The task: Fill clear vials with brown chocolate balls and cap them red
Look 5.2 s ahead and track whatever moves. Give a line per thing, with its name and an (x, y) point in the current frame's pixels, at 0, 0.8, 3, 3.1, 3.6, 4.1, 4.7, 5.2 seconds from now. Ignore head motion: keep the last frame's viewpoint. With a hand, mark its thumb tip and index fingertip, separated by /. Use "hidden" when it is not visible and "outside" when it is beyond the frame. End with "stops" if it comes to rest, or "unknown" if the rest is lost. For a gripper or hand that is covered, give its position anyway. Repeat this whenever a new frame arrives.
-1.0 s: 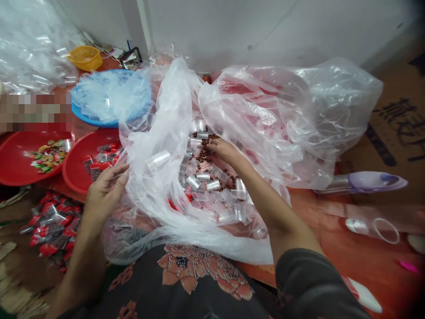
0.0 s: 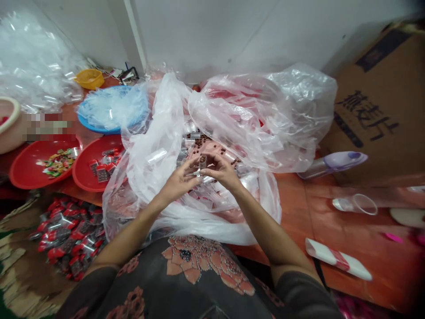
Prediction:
clear plastic vial: (202, 164) (201, 165) (203, 165) (204, 165) (202, 171) (199, 174) (200, 177) (205, 181)
red vial cap: hidden hidden hidden hidden (234, 152) (224, 158) (202, 170) (207, 173)
left hand: (200, 178)/(200, 157) (202, 160)/(208, 156) (203, 157)/(213, 158) (203, 158)/(212, 158) (202, 164)/(209, 163) (199, 168)/(206, 165) (200, 171)/(206, 169) (207, 174)/(212, 170)
right hand: (200, 171)/(200, 155) (237, 153)/(233, 143) (240, 149)/(240, 149) (240, 149)/(240, 148) (234, 153)/(233, 152) (218, 159)/(217, 153) (197, 181)/(197, 161) (211, 175)/(206, 168)

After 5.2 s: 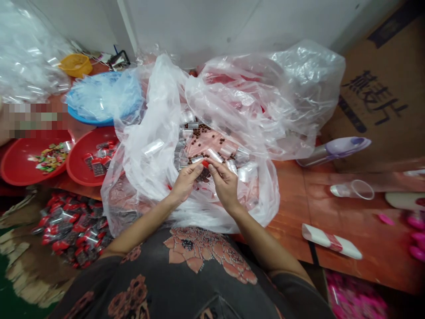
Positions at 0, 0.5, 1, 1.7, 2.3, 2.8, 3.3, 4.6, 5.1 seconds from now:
clear plastic vial: (203, 172) (203, 176) (201, 184) (187, 171) (200, 182) (205, 192) (203, 198) hidden hidden
red vial cap: (205, 164) (205, 167) (205, 174) (189, 162) (202, 173) (210, 180) (206, 187) hidden hidden
left hand: (205, 164)/(211, 161) (198, 165)/(201, 155) (199, 162)/(210, 163) (182, 153)/(191, 161) (198, 163)/(208, 176) (207, 171)/(217, 171) (209, 178)/(217, 178) (110, 139)/(107, 132) (210, 174)/(207, 161)
right hand: (210, 166)/(205, 159) (197, 180)/(203, 159) (199, 189)/(202, 170) (201, 144)/(198, 144) (204, 170)/(199, 171) (226, 182)/(223, 176) (198, 203)/(202, 179) (217, 160)/(217, 148) (215, 159)/(212, 150)

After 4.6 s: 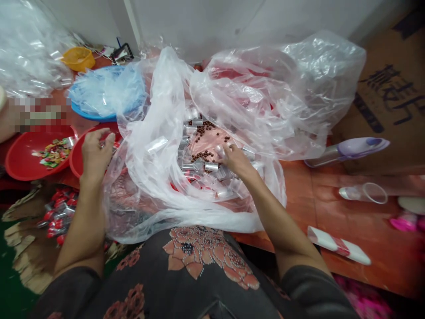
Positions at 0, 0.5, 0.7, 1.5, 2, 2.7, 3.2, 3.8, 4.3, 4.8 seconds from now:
clear plastic vial: (220, 152) (220, 154) (219, 155) (217, 158) (215, 160) (218, 176) (212, 182) (208, 176) (179, 165) (180, 175)
left hand: (112, 135)/(109, 128) (213, 173)/(211, 159) (217, 185)/(215, 171) (212, 189)/(213, 180) (209, 170)/(211, 164) (219, 176)/(223, 172) (214, 182)/(219, 178) (202, 186)/(212, 174) (183, 167)/(182, 159) (184, 178)/(181, 171)
right hand: (221, 159)/(221, 146) (219, 157)/(216, 148) (215, 146)/(211, 142) (202, 166)/(191, 162) (212, 167)/(214, 154) (224, 179)/(216, 166) (219, 185)/(220, 182) (222, 176)/(218, 168) (201, 178)/(195, 174) (194, 180)/(193, 179)

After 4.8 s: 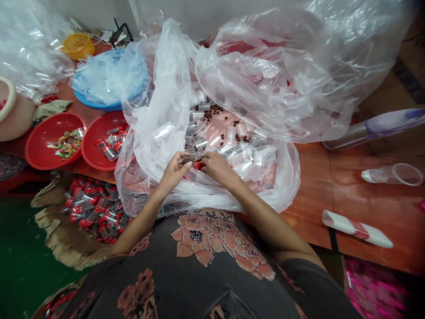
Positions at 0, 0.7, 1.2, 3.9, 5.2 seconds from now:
clear plastic vial: (189, 160) (215, 167) (216, 169) (200, 174) hidden
red vial cap: (197, 165) (222, 162) (224, 166) (201, 164) hidden
left hand: (192, 163)/(189, 156) (218, 173)/(222, 162) (222, 175)/(227, 166) unknown
right hand: (203, 166)/(201, 165) (229, 166)/(222, 158) (218, 180)/(222, 164) (199, 183)/(202, 161) (219, 159)/(212, 156)

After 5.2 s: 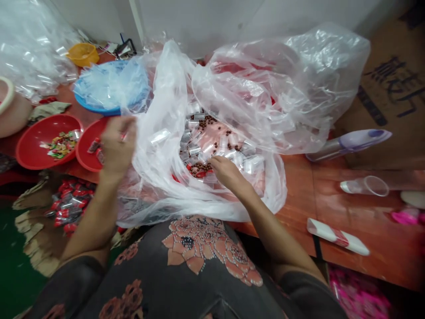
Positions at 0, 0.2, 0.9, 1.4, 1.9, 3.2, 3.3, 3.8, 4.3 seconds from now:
clear plastic vial: hidden hidden (218, 160) (215, 165) hidden (209, 159) (207, 157) (197, 159) (199, 165)
red vial cap: hidden hidden hidden hidden hidden (212, 183) (212, 183) (209, 179) (215, 164)
left hand: (139, 129)/(138, 121) (204, 178)/(203, 180) (219, 191)/(221, 179) (220, 201)/(225, 191) (215, 201)/(222, 194) (210, 165)/(213, 155) (207, 164)/(211, 154) (199, 162)/(200, 154) (202, 168)/(204, 160)
right hand: (212, 165)/(206, 162) (207, 160)/(203, 155) (219, 164)/(212, 160) (219, 162)/(214, 163) (197, 171)/(193, 172) (218, 165)/(216, 159) (218, 165)/(215, 161) (207, 181)/(202, 181) (213, 170)/(211, 163)

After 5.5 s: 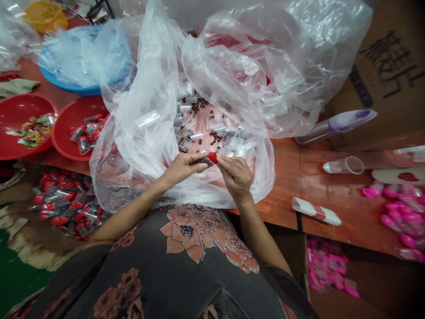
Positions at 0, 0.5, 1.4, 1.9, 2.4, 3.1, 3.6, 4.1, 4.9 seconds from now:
clear plastic vial: (203, 160) (206, 164) (204, 171) (197, 175) hidden hidden hidden hidden hidden
red vial cap: (212, 158) (209, 155) (208, 161) (195, 166) hidden hidden hidden hidden hidden
left hand: (209, 166)/(215, 157) (211, 160)/(216, 155) (206, 148)/(214, 155) (199, 154)/(206, 147) (105, 102)/(102, 91) (172, 156)/(173, 156) (184, 153)/(189, 149) (192, 172)/(193, 176) (169, 164)/(170, 152)
right hand: (217, 165)/(212, 159) (206, 172)/(212, 150) (199, 173)/(206, 152) (188, 177)/(195, 158) (195, 171)/(185, 165) (198, 151)/(189, 146) (197, 152)/(195, 145) (207, 149)/(200, 147) (193, 161)/(190, 152)

